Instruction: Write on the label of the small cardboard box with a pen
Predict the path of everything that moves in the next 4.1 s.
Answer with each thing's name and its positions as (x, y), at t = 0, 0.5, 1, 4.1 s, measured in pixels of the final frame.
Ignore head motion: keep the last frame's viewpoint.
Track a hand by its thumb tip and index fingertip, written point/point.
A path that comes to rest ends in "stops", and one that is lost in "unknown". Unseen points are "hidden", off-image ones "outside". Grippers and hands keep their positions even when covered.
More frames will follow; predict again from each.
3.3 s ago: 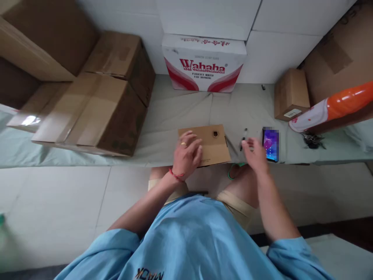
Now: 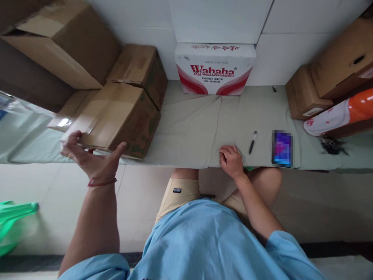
cardboard box with green coconut print: hidden (196, 158) (214, 160) (230, 162)
right hand: (222, 154)/(217, 153) (247, 153)/(235, 149) (256, 170)/(247, 164) (278, 172)/(269, 164)

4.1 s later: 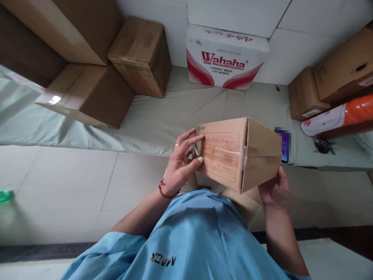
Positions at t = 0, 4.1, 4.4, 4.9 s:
cardboard box with green coconut print: (239, 154) (229, 112) (222, 108) (234, 105)
left hand: (204, 159)/(201, 138) (199, 144)/(200, 132) (197, 131)/(197, 127) (219, 116)/(227, 110)
right hand: (280, 166)/(272, 158) (243, 151)/(246, 132) (234, 158)/(232, 150) (255, 136)/(259, 139)

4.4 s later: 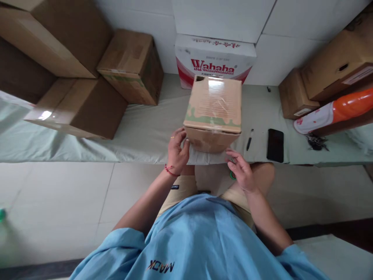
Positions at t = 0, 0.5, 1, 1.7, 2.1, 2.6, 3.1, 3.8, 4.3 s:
cardboard box with green coconut print: (214, 114) (220, 114) (222, 108) stops
black and clear pen: (250, 139) (249, 140) (262, 129) (221, 46) (225, 46) (219, 49) (223, 49) stops
left hand: (190, 137)/(191, 133) (207, 125)/(215, 118) (223, 115)/(218, 97) (229, 108)/(217, 102) stops
right hand: (229, 162)/(227, 154) (250, 138)/(254, 141) (260, 126)/(265, 129) (197, 62)/(202, 60) (199, 58)/(210, 65) (200, 68)/(207, 72) (206, 62)/(213, 68) stops

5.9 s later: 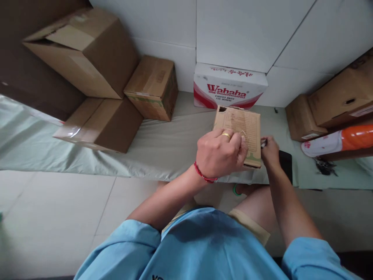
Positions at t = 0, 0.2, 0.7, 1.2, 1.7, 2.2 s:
cardboard box with green coconut print: (238, 137) (241, 141) (242, 133) (236, 107) (239, 119) (237, 129)
black and clear pen: (263, 144) (259, 154) (267, 159) stops
left hand: (243, 137)/(236, 146) (234, 132)/(232, 145) (223, 155)/(219, 128) (230, 118)/(214, 107) (235, 134)/(217, 115) (231, 141)/(212, 126)
right hand: (256, 139)/(257, 140) (255, 157)/(255, 151) (271, 147)/(243, 139) (251, 124)/(243, 110) (276, 170)/(292, 173) (274, 169)/(295, 171)

